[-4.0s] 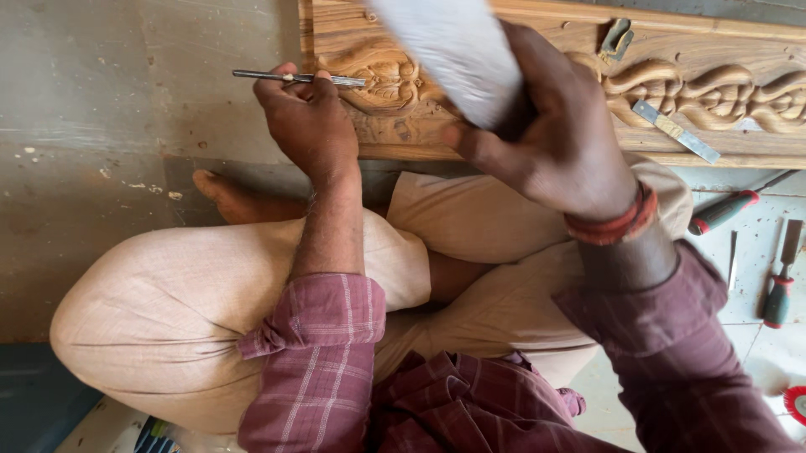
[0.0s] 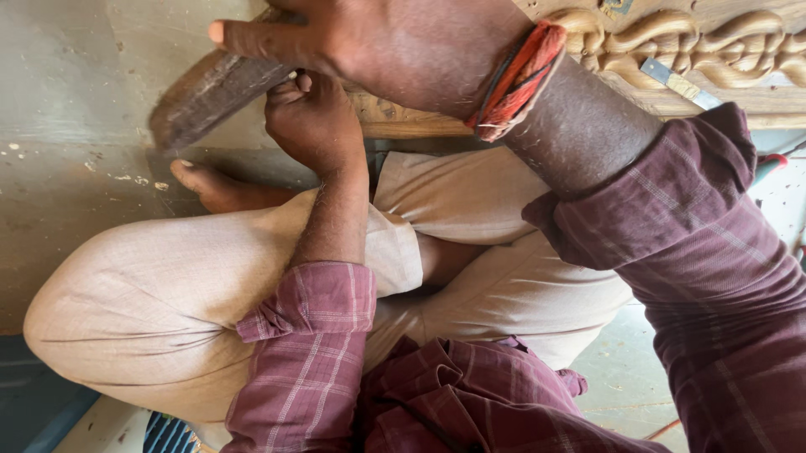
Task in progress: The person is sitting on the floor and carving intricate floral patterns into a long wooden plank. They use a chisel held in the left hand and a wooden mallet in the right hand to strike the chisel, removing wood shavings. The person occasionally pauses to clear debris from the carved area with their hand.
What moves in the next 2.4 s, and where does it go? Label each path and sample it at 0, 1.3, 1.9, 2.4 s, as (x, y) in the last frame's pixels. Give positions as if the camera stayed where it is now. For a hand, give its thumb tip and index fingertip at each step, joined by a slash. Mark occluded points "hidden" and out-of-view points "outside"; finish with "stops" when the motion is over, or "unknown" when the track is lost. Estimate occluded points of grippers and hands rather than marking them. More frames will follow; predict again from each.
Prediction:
thin metal carving chisel: (292, 76) (265, 56) (277, 48) (301, 39)
dark wooden stick mallet: (233, 78) (485, 88) (481, 93) (480, 98)
left hand: (317, 63)/(327, 85) (288, 49)/(268, 43) (298, 50)/(283, 37) (301, 40)/(280, 25)
right hand: (309, 45)/(233, 16) (466, 84)/(471, 78) (461, 87)/(467, 76) (460, 85)/(466, 74)

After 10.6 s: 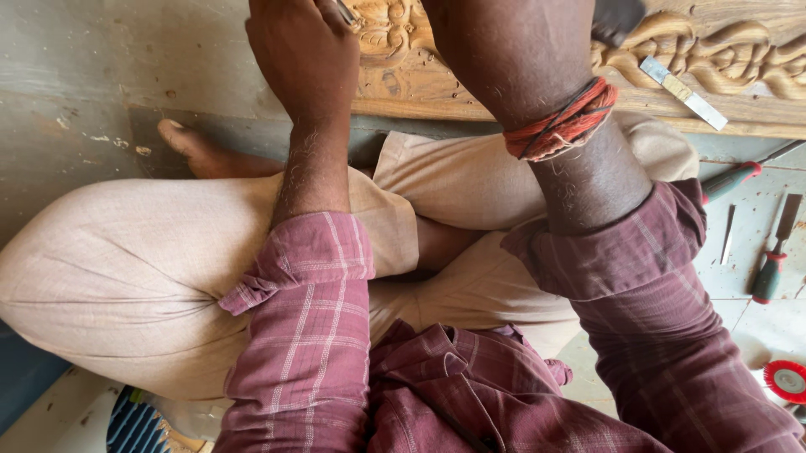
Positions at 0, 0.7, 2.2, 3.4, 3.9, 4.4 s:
thin metal carving chisel: (343, 11) outside outside outside outside outside
dark wooden stick mallet: (615, 18) (558, 53) outside outside outside (521, 10)
right hand: (465, 3)/(459, 5) outside outside outside outside outside

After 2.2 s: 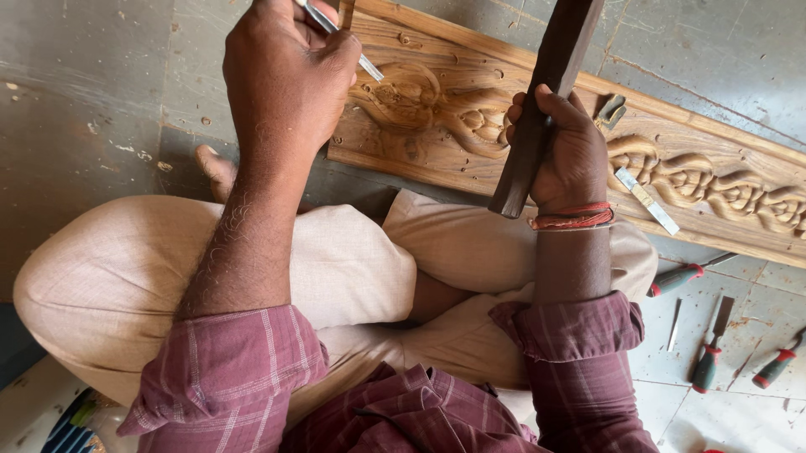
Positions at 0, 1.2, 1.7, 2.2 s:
thin metal carving chisel: (338, 35) (337, 40) (341, 73) (327, 67)
dark wooden stick mallet: (547, 101) (542, 106) (537, 112) (535, 120)
left hand: (343, 28)/(327, 23) (360, 56)/(346, 46) (368, 75)/(354, 67) (354, 73)/(336, 64)

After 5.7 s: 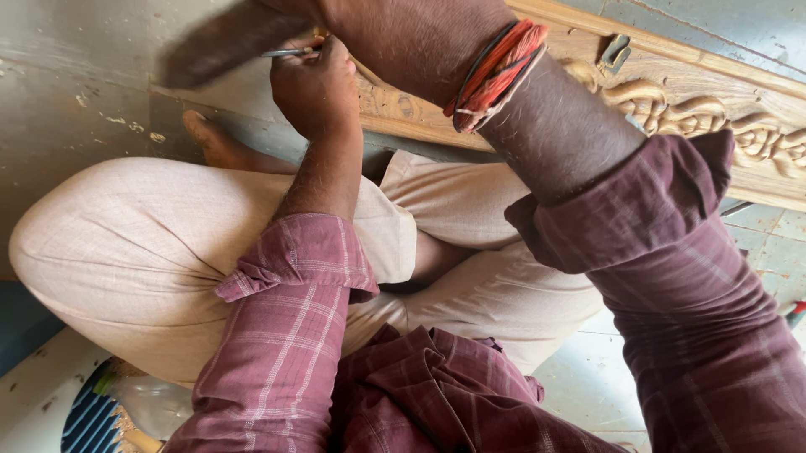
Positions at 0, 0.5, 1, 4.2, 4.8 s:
thin metal carving chisel: (292, 52) (295, 31) (313, 48) hidden (365, 51)
left hand: (334, 42)/(332, 50) (338, 26)/(334, 23) (333, 40)/(326, 35) (359, 29)/(350, 49) (353, 35)/(350, 47)

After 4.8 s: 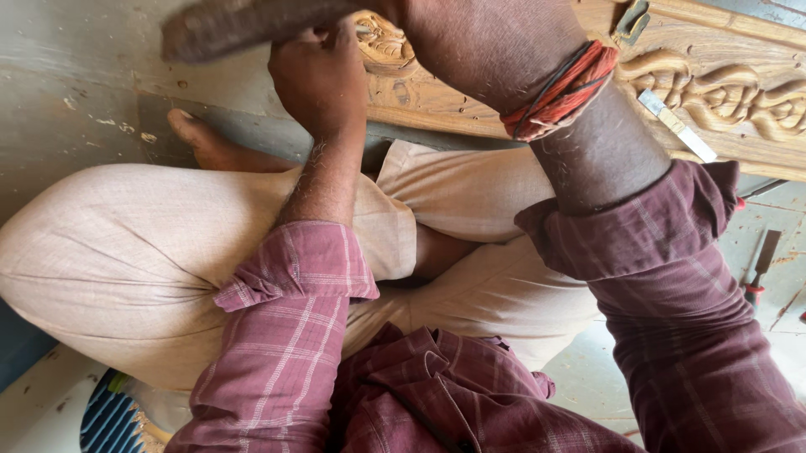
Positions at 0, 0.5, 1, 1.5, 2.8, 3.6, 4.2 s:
thin metal carving chisel: (353, 28) (368, 28) (384, 28) (516, 81) (450, 79) stops
dark wooden stick mallet: hidden (280, 31) (766, 71) hidden hidden hidden hidden
folded piece of sandpaper: (632, 21) (632, 21) (632, 21) (632, 21) (468, 17) hidden hidden
left hand: (338, 11)/(336, 24) (336, 19)/(344, 39) (398, 27)/outside (479, 80)/(494, 74) outside outside outside

